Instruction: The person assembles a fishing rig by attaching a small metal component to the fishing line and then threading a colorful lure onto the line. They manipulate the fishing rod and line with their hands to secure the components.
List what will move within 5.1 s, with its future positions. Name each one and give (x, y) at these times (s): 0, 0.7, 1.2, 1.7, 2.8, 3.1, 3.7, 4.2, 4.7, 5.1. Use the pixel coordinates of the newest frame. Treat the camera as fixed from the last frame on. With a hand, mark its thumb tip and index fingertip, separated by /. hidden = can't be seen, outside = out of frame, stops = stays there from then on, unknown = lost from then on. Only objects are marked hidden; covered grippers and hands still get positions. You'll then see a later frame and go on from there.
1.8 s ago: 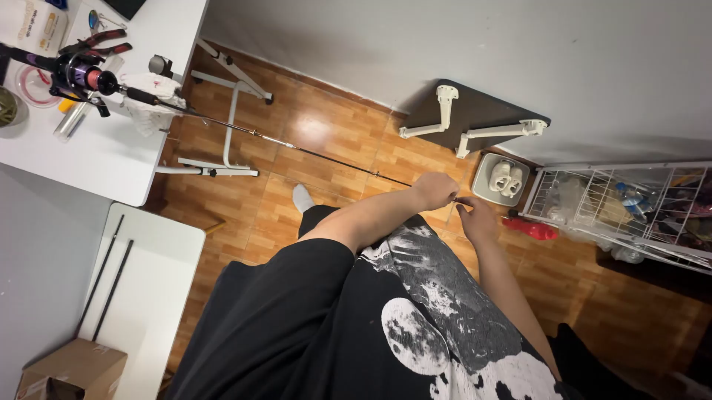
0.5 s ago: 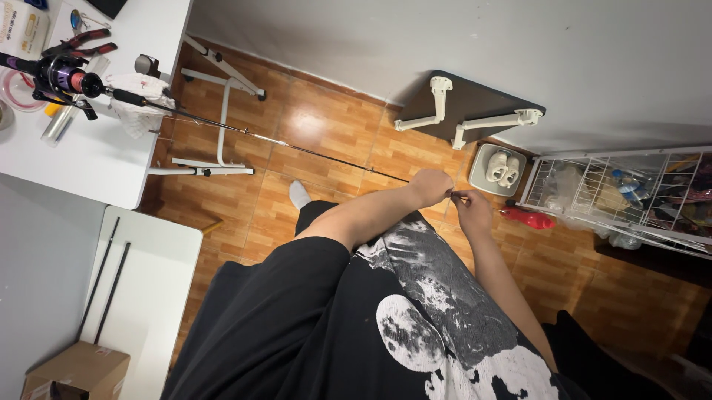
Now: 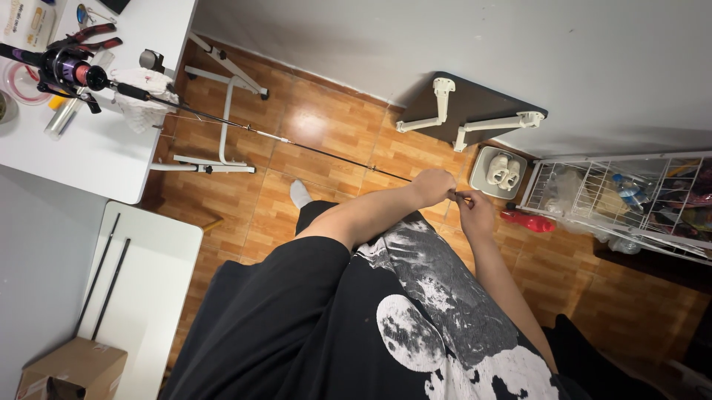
thin fishing line: (454, 193) (453, 195) (454, 195) (456, 195) (456, 191) (456, 191) (456, 193) (456, 192) (457, 194) (468, 198)
right hand: (457, 197)/(459, 193) (455, 197)/(460, 197) (457, 198)/(460, 197) (459, 198)/(462, 197) (459, 197)/(462, 197) (459, 197)/(462, 197) (460, 196)/(462, 195) (456, 200)/(460, 196) (459, 197)/(462, 196) (479, 199)/(482, 198)

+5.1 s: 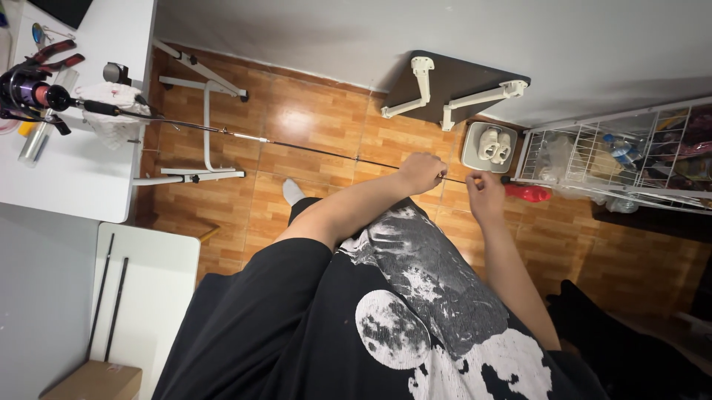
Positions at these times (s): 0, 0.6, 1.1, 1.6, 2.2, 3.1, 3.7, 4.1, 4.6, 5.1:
black fishing rod with purple reel: (264, 140) (267, 140) (262, 147) (234, 147) (227, 148) (248, 154) (238, 160) (236, 151) (252, 133) (232, 146)
thin fishing line: (456, 178) (443, 165) (396, 123) (318, 146) (314, 163) (346, 173) (352, 178) (356, 180) (342, 181) (351, 168)
left hand: (438, 180)/(440, 176) (425, 162)/(431, 152) (344, 87)/(353, 71) (275, 134)/(279, 125) (270, 159)/(277, 152) (307, 173)/(309, 167) (317, 173)/(312, 172) (311, 171)/(308, 171) (268, 165)/(264, 163) (313, 167)/(317, 153)
right hand: (467, 178)/(471, 176) (462, 179)/(465, 177) (435, 163)/(437, 161) (360, 177)/(359, 157) (354, 170)/(357, 170) (385, 180)/(385, 180) (387, 183)/(392, 184) (395, 189)/(402, 188) (416, 205)/(421, 205) (387, 176)/(393, 175)

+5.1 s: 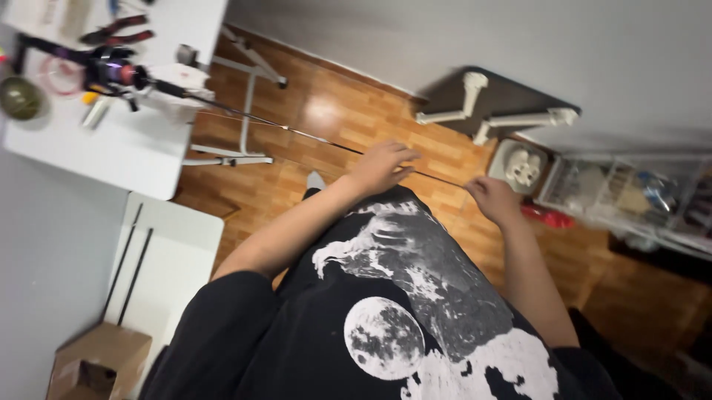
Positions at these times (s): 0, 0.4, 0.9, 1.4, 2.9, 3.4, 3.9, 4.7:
thin fishing line: (439, 176) (463, 186) (481, 187) (490, 193) stops
left hand: (411, 171)/(418, 157) (457, 184)/(456, 183) (455, 178)/(456, 177) (482, 204)/(489, 190) (469, 190)/(469, 190) (470, 191)/(470, 190) stops
right hand: (467, 189)/(471, 188) (470, 188)/(470, 187) (501, 199)/(502, 201) (492, 198)/(494, 198) (502, 197)/(501, 200) (503, 196)/(501, 199) (503, 196)/(501, 199) (492, 199)/(492, 195)

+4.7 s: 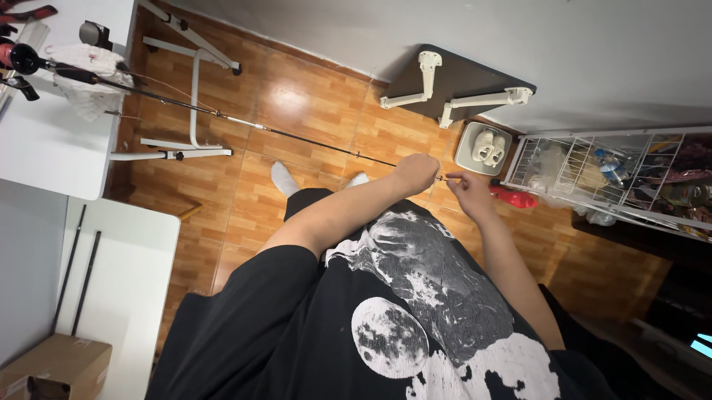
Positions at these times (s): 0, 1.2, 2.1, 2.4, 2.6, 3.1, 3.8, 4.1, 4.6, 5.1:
black fishing rod with purple reel: (258, 126) (257, 121) (252, 125) (252, 127) (254, 127) (252, 127) (244, 120) (245, 115) (244, 116) (246, 121)
thin fishing line: (443, 176) (476, 185) (496, 196) (495, 197) (497, 196) (499, 198) (497, 198) (498, 194) stops
left hand: (432, 174)/(429, 174) (456, 184)/(454, 182) (486, 199)/(486, 195) (488, 197)/(487, 196) (489, 196)/(488, 195) (490, 197)/(488, 196) (495, 190)/(493, 191) (497, 189)/(494, 190) (498, 192)/(496, 193) (493, 196)/(492, 194)
right hand: (449, 181)/(449, 177) (486, 190)/(488, 190) (494, 203)/(495, 191) (495, 202)/(496, 194) (495, 202)/(498, 194) (492, 203)/(500, 193) (497, 193)/(496, 188) (497, 192)/(498, 186) (503, 194)/(501, 191) (503, 191)/(499, 188)

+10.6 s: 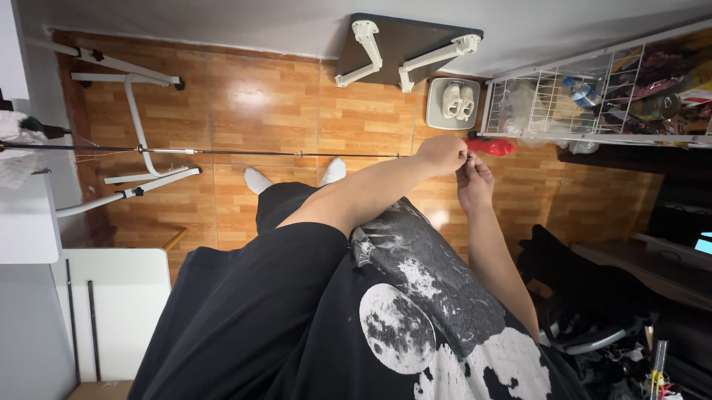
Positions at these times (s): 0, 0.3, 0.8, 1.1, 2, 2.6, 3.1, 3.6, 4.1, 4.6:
black fishing rod with purple reel: (200, 152) (201, 151) (199, 151) (199, 153) (192, 140) (196, 133) (164, 151) (89, 179) (58, 200) (58, 200)
thin fishing line: (467, 157) (467, 158) (467, 159) (467, 160) (468, 146) (467, 164) (475, 184) (454, 197) (430, 202) (400, 204)
left hand: (463, 157)/(461, 160) (465, 158)/(461, 160) (467, 159)/(465, 162) (467, 160)/(461, 161) (428, 149)/(429, 148) (409, 155)/(412, 153) (319, 152)/(323, 144) (95, 176)/(99, 166) (129, 186)/(134, 179) (235, 215)/(243, 211)
right hand: (471, 159)/(467, 151) (471, 160)/(468, 153) (470, 159)/(466, 153) (472, 161)/(470, 159) (478, 144)/(473, 145) (483, 163)/(472, 165) (488, 189)/(475, 189) (453, 196)/(439, 200) (425, 203)/(415, 208) (387, 204)/(388, 206)

